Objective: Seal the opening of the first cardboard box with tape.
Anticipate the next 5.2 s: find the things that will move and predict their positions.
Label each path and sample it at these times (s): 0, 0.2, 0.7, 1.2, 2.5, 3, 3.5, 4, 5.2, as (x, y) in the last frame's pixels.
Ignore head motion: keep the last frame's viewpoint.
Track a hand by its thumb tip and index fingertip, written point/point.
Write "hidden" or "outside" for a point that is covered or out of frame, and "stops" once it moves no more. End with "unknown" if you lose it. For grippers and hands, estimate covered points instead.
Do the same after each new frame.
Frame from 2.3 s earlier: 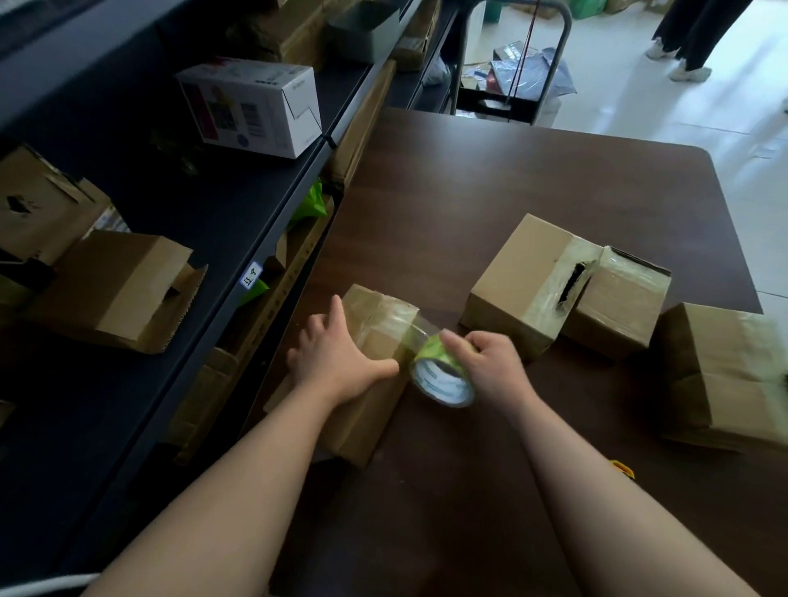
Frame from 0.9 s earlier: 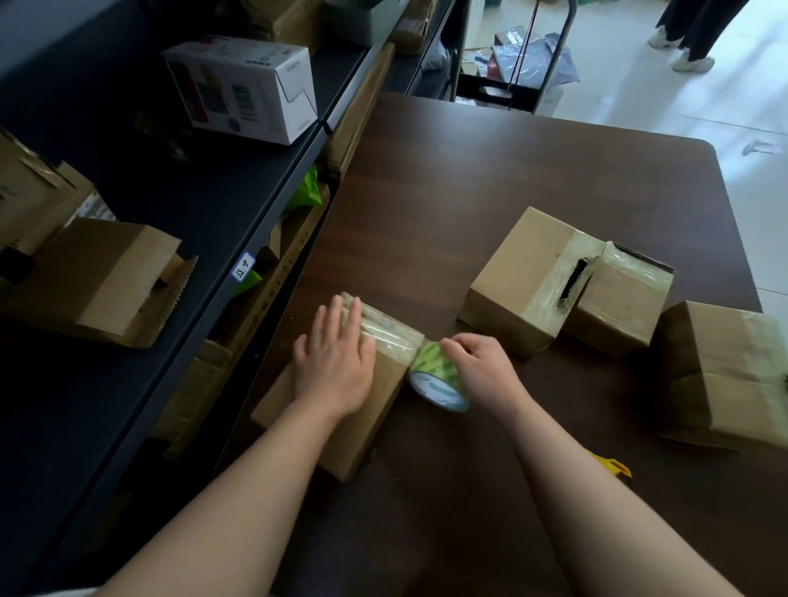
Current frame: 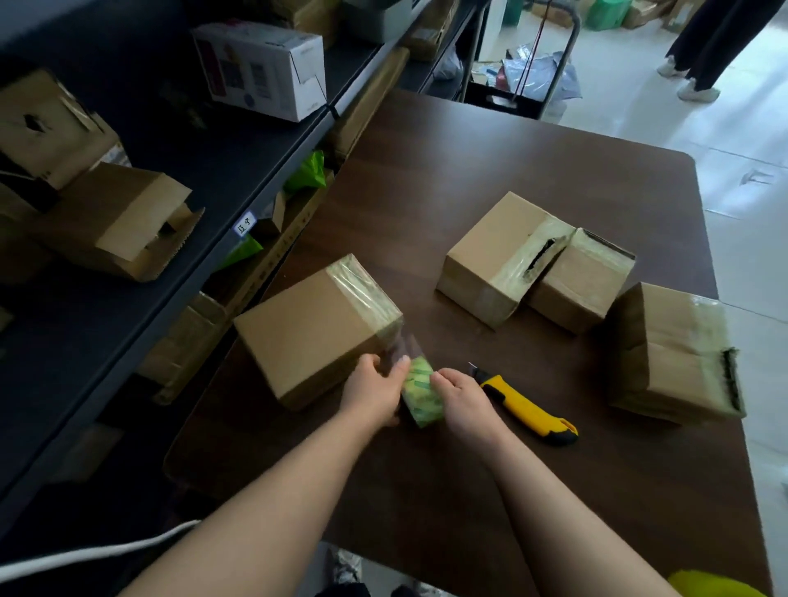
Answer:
cardboard box with white shipping label: (320, 330) (320, 330) (321, 338) (343, 311) (347, 309) (354, 316) (351, 317) (360, 311) (364, 294)
small green-printed tape roll: (421, 391) (425, 396) (398, 407) (379, 413) (289, 418) (309, 438) stops
yellow and black utility knife: (527, 407) (527, 407) (475, 358) (460, 366) (447, 361) stops
left hand: (404, 357)/(385, 357) (409, 370)/(404, 362) (393, 359)/(393, 366) (385, 369)/(381, 374) (334, 406)/(330, 367) (336, 318)/(330, 318) (334, 276)/(331, 261) (332, 275)/(327, 259) (360, 193)/(369, 218)
right hand: (429, 371)/(421, 392) (455, 375)/(454, 384) (468, 356)/(451, 347) (457, 362)/(445, 359) (390, 361)/(391, 318) (428, 304)/(412, 281) (371, 251)/(383, 243) (400, 267)/(413, 248) (442, 246)/(419, 255)

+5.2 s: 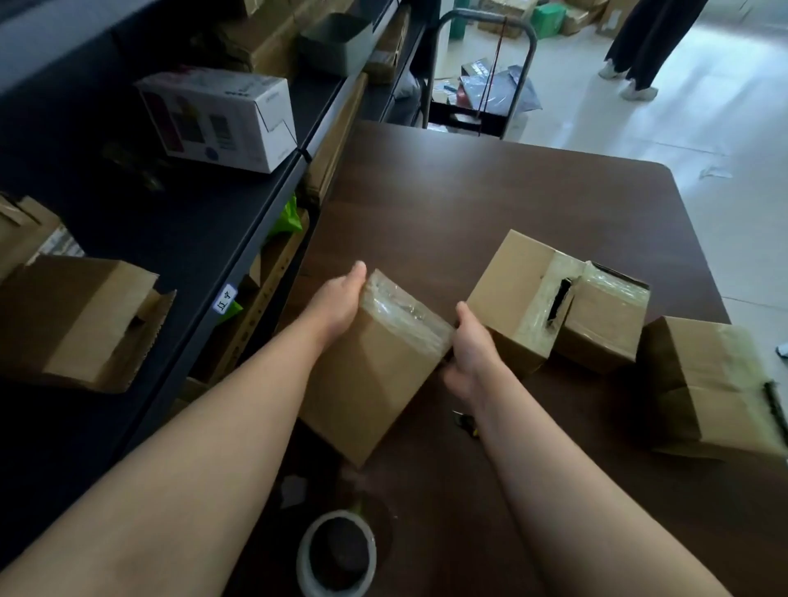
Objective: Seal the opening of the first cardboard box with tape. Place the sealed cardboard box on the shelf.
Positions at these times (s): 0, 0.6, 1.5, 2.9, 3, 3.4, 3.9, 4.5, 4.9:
cardboard box with white shipping label: (373, 364) (404, 363) (401, 357) (352, 357) (352, 358) (334, 346) hidden hidden hidden
left hand: (359, 259)/(369, 280) (338, 351)/(345, 355) (356, 357)/(354, 341) (342, 382)/(311, 371) (336, 392)/(312, 383) (295, 375)/(266, 360) unknown
right hand: (456, 305)/(429, 315) (467, 352)/(445, 364) (423, 341)/(430, 327) (391, 352)/(402, 343) (399, 357)/(398, 342) (385, 337)/(380, 321) unknown

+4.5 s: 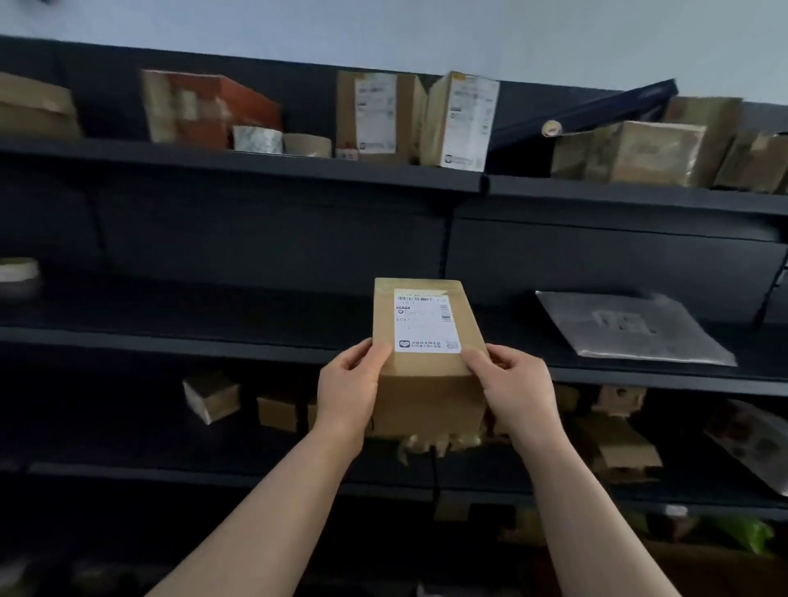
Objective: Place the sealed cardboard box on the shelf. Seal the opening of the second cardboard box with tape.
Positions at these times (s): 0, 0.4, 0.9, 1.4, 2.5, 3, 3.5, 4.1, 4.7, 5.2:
cardboard box with white shipping label: (426, 354) (218, 314) (105, 287) (56, 271) (40, 260) (4, 250) hidden hidden hidden hidden
left hand: (386, 335)/(380, 333) (177, 303)/(180, 305) (55, 279)/(52, 285) (13, 257)/(16, 264) (24, 239)/(38, 243) (123, 247)/(135, 242) (335, 338)/(345, 337) (656, 500)/(675, 511) outside outside
right hand: (465, 345)/(463, 346) (261, 301)/(267, 305) (133, 267)/(152, 274) (83, 254)/(98, 267) (71, 240)/(84, 263) (153, 259)/(182, 265) (360, 395)/(381, 410) outside outside outside

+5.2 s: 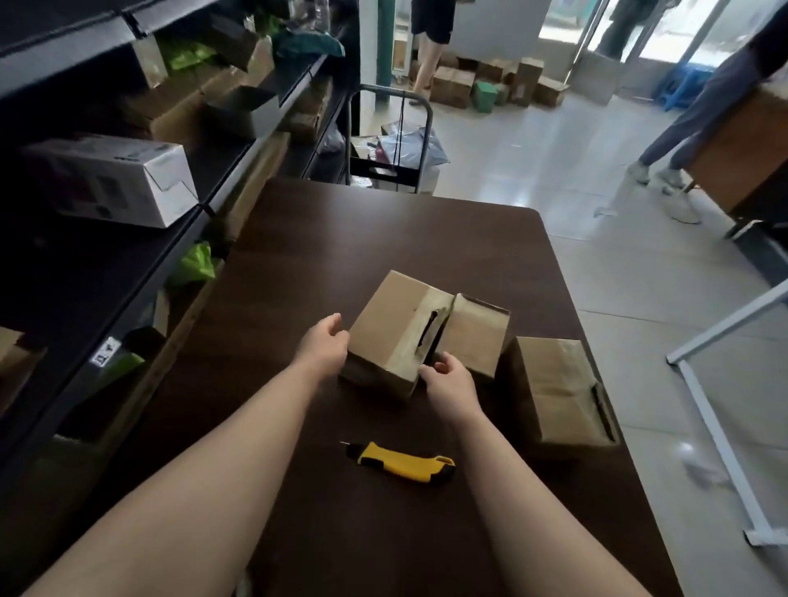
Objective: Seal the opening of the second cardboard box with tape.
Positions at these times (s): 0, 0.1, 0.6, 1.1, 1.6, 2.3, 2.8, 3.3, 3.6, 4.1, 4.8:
cardboard box with slit along taped edge: (396, 331) (398, 332) (386, 334) (359, 430) (358, 538) (375, 550) (381, 552) (363, 559) (364, 556) (363, 556) (368, 561)
left hand: (344, 331)/(336, 312) (351, 335)/(344, 316) (338, 335)/(333, 326) (316, 433)/(298, 422) (322, 566)/(298, 561) outside/(289, 534) outside/(325, 509) outside/(336, 535) outside/(335, 535) outside/(266, 544) outside/(270, 543)
right hand: (422, 366)/(442, 351) (415, 366)/(436, 351) (405, 372)/(418, 345) (391, 499)/(391, 445) outside/(399, 575) outside/(419, 591) outside/(447, 500) outside/(432, 520) outside/(438, 516) outside/(434, 519) outside/(444, 526)

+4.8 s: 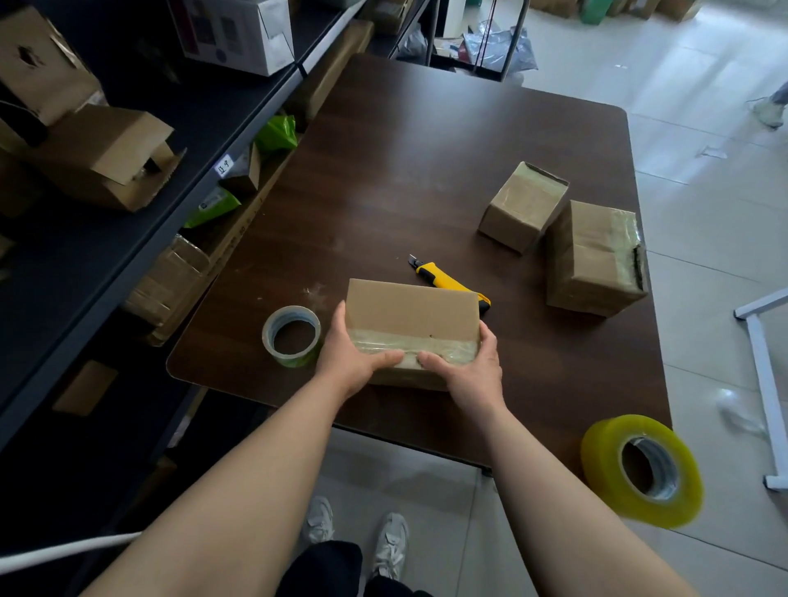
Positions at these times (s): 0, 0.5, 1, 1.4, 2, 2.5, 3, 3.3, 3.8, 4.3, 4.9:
small green-printed tape roll: (292, 336) (292, 336) (307, 314) (348, 249) (405, 284) (427, 307) (452, 335) (467, 346) (469, 364) (456, 354) (448, 353)
left hand: (403, 353)/(342, 299) (353, 316)/(319, 290) (295, 323)/(297, 311) (334, 280)/(338, 260) (390, 257)/(379, 262) (385, 261)/(388, 265) (374, 270)/(368, 279) (359, 301)/(351, 311) (367, 330)/(358, 342) (364, 332)/(358, 344) (382, 346)/(379, 346)
right hand: (420, 352)/(475, 320) (443, 331)/(487, 312) (404, 295)/(401, 285) (364, 250)/(351, 245) (412, 301)/(396, 287) (437, 287)/(432, 296) (447, 295)/(458, 323) (458, 300)/(470, 324) (439, 322)/(459, 340) (425, 314)/(448, 325) (416, 317)/(442, 324)

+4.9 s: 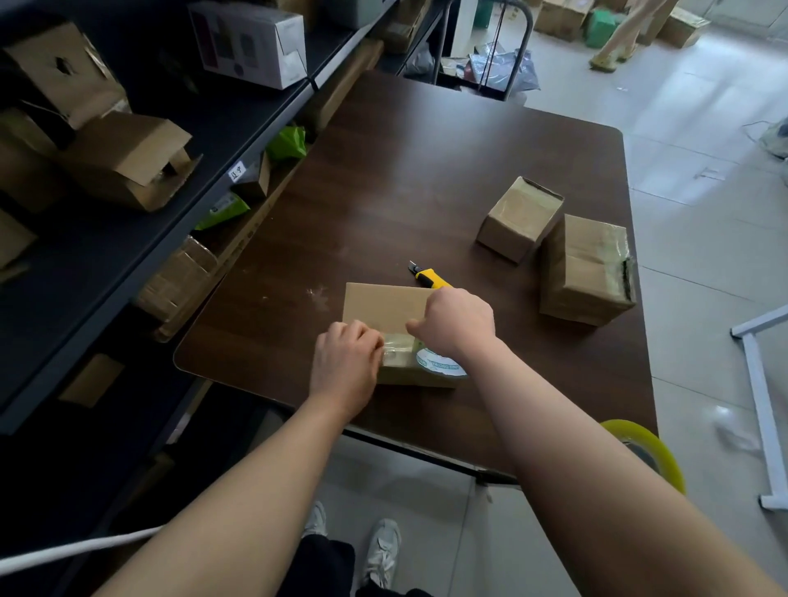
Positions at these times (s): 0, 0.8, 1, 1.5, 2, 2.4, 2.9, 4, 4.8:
small green-printed tape roll: (442, 352) (521, 359) (522, 356) (491, 362) (448, 352) (433, 356) (402, 358) (358, 349) (345, 350)
yellow and black utility knife: (432, 279) (432, 279) (432, 279) (432, 279) (432, 279) (432, 279) (432, 279) (436, 287) (422, 335)
cardboard box with slit along taped edge: (401, 334) (404, 329) (404, 329) (392, 311) (376, 287) (370, 279) (359, 267) (376, 254) (383, 261)
left hand: (379, 345)/(377, 345) (373, 338)/(373, 342) (374, 339)/(371, 341) (354, 311)/(356, 312) (381, 301)/(345, 268) (366, 290)/(336, 253) (394, 329)/(375, 336) (365, 314)/(361, 317) (360, 311)/(350, 317)
right hand: (413, 318)/(437, 325) (484, 333)/(514, 345) (482, 330)/(511, 342) (461, 330)/(487, 347) (443, 320)/(461, 348) (429, 332)/(439, 352) (408, 335)/(406, 345) (438, 287)/(443, 303) (426, 324)/(430, 315)

